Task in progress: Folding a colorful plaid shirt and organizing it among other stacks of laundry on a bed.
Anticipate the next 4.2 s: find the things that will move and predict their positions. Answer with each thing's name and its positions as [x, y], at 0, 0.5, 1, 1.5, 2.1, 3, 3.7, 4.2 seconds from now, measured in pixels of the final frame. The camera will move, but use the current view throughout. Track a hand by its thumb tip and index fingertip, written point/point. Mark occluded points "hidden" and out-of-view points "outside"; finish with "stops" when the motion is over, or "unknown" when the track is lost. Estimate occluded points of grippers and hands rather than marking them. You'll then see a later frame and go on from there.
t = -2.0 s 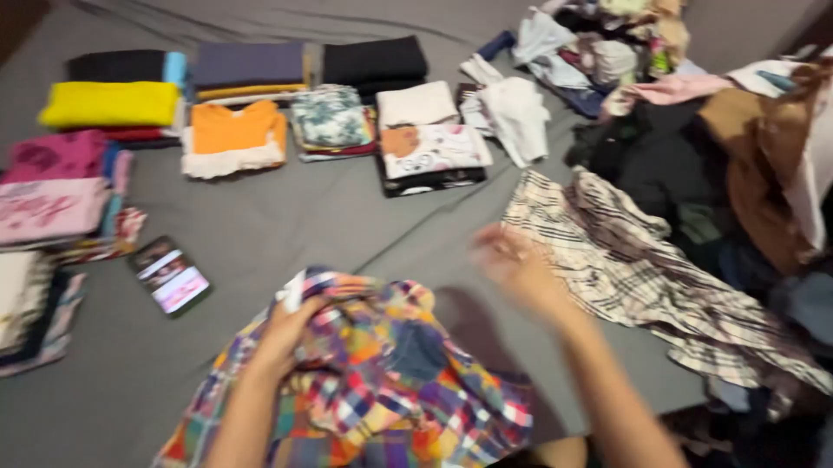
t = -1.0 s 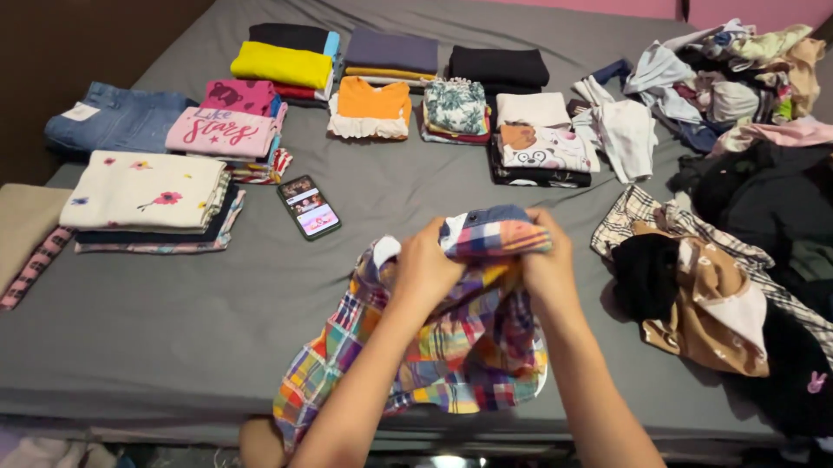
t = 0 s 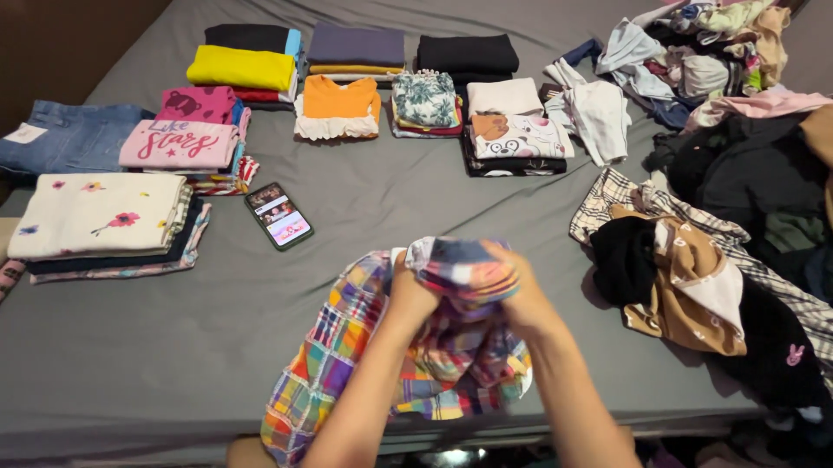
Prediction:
colorful patchwork plaid shirt: [416, 344] [425, 337] [406, 330] [433, 337] [433, 330] [429, 314] [447, 306] [441, 301]
left hand: [441, 260]/[448, 245] [464, 289]/[457, 255] [427, 240]/[424, 222] [457, 338]/[463, 290] [443, 289]/[440, 290] [425, 290]/[432, 276] [415, 238]/[422, 236] [394, 254]/[385, 261]
right hand: [471, 269]/[462, 253] [497, 256]/[502, 241] [462, 322]/[473, 289] [506, 270]/[506, 272] [516, 252]/[513, 236] [473, 308]/[467, 301] [554, 258]/[560, 249] [783, 209]/[782, 227]

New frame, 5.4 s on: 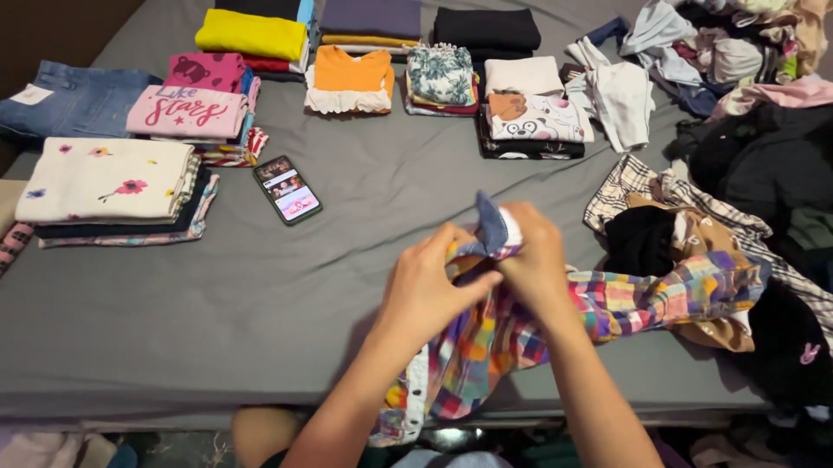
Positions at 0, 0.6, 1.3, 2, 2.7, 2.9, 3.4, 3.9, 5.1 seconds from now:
colorful patchwork plaid shirt: [501, 325] [481, 323] [501, 318] [513, 312] [494, 328] [498, 328] [513, 328] [485, 322] [490, 316]
left hand: [496, 270]/[475, 244] [468, 201]/[466, 176] [491, 223]/[496, 203] [526, 229]/[522, 200] [485, 260]/[493, 244] [479, 288]/[493, 254] [517, 333]/[526, 276] [481, 256]/[472, 230] [454, 234]/[456, 221]
right hand: [479, 246]/[490, 216] [507, 262]/[504, 233] [508, 257]/[516, 238] [534, 228]/[549, 210] [519, 276]/[516, 252] [524, 260]/[525, 241] [499, 195]/[509, 209] [532, 247]/[523, 246] [519, 265]/[525, 253]

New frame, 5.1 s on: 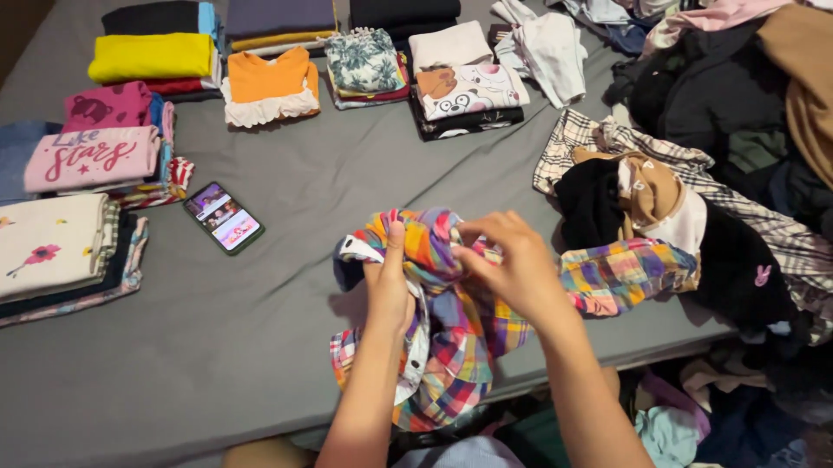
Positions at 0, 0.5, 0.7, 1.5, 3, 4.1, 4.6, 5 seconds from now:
colorful patchwork plaid shirt: [442, 306] [430, 286] [425, 302] [429, 310] [493, 272] [362, 208] [345, 47] [458, 60]
left hand: [394, 227]/[397, 213] [320, 209]/[315, 204] [335, 225]/[334, 244] [383, 257]/[399, 243] [365, 273]/[337, 277] outside/[5, 72] outside [164, 120]/[163, 112]
right hand: [462, 249]/[466, 235] [581, 205]/[572, 215] [538, 214]/[529, 231] [463, 287]/[447, 269] [785, 243]/[796, 224] unknown

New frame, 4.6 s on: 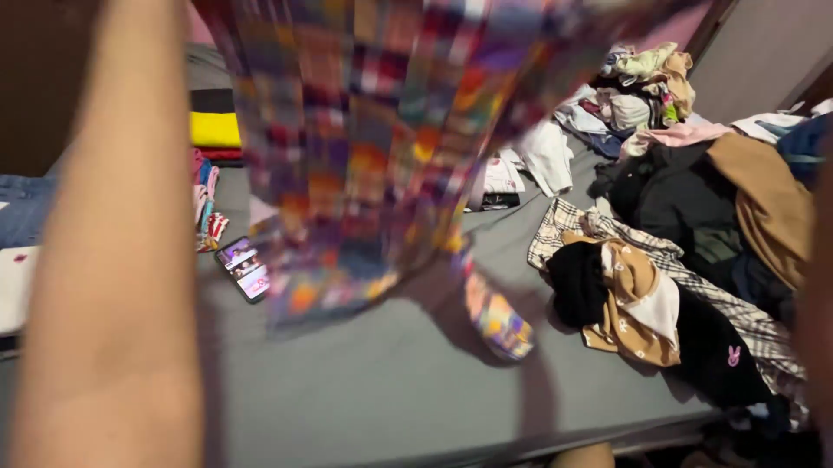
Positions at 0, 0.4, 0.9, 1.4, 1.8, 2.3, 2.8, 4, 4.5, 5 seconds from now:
colorful patchwork plaid shirt: [371, 130] [464, 147] [424, 280] [424, 298] [422, 290] [417, 289] [419, 286] [443, 327] [443, 328] [449, 321]
tan garment with white bow print: [634, 302] [634, 302] [634, 302] [634, 302] [634, 302] [681, 275] stops
black garment with pink bunny: [713, 344] [713, 344] [713, 344] [713, 344] [713, 344] [730, 315] [733, 324] stops
left hand: [214, 4]/outside [221, 177]/[219, 170] [337, 359]/[310, 341] [327, 350]/[294, 335] [333, 302]/[320, 308] [323, 295]/[306, 301] [319, 292]/[309, 297] [332, 412]/[320, 398] [359, 240]/[327, 220] [319, 294]/[320, 287]

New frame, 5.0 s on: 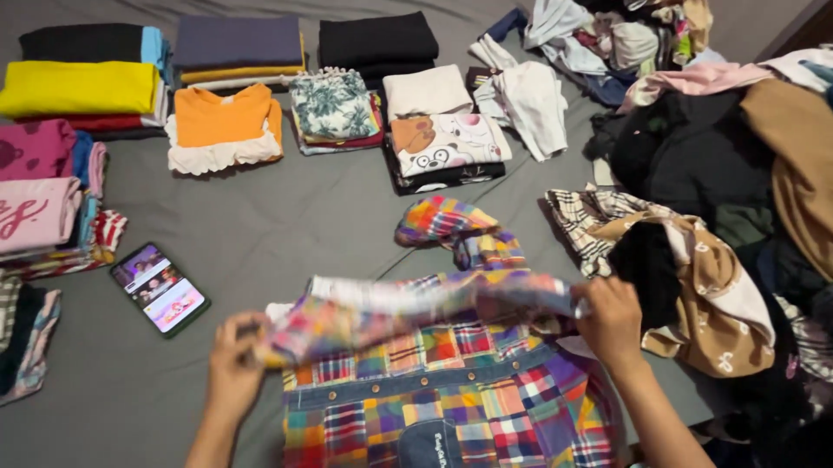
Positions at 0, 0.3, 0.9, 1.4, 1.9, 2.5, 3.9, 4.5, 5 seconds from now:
colorful patchwork plaid shirt: [436, 364] [434, 372] [418, 351] [425, 358] [437, 352] [447, 352] [428, 350] [422, 361] [427, 366]
left hand: [269, 343]/[269, 335] [272, 346]/[265, 338] [256, 264]/[246, 271] [279, 304]/[273, 295] [460, 226]/[443, 219] [463, 336]/[473, 304] [392, 344]/[383, 315] [283, 419]/[275, 415] [305, 376]/[281, 370]
right hand: [584, 301]/[584, 291] [556, 322]/[551, 298] [487, 172]/[513, 151] [552, 299]/[551, 279] [567, 283]/[577, 281] [568, 282]/[563, 251] [555, 279]/[542, 282] [538, 353]/[544, 337] [539, 361]/[540, 346]

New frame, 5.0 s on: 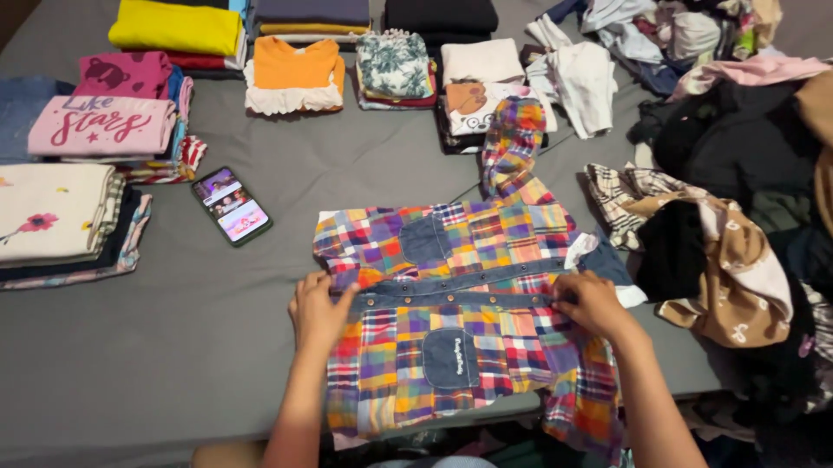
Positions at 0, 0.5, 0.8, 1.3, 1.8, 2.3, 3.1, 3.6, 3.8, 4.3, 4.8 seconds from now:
colorful patchwork plaid shirt: [456, 299] [460, 295] [455, 294] [451, 295] [450, 301] [440, 295] [439, 292] [438, 301] [435, 296] [441, 294] [447, 296]
left hand: [353, 286]/[332, 279] [432, 317]/[429, 274] [436, 334]/[433, 306] [345, 327]/[329, 326] [339, 310]/[322, 307] [324, 302]/[312, 300] [515, 279]/[513, 267] [512, 281]/[510, 273] [510, 275]/[506, 270] [507, 273]/[503, 273] [512, 278]/[509, 275]
right hand: [558, 308]/[560, 296] [561, 311]/[562, 305] [577, 308]/[576, 305] [548, 273]/[558, 275] [557, 279]/[563, 285] [547, 263]/[548, 255] [544, 265]/[542, 260] [542, 275]/[548, 264] [542, 269]/[548, 264] [525, 294]/[523, 274] [526, 298]/[527, 275]

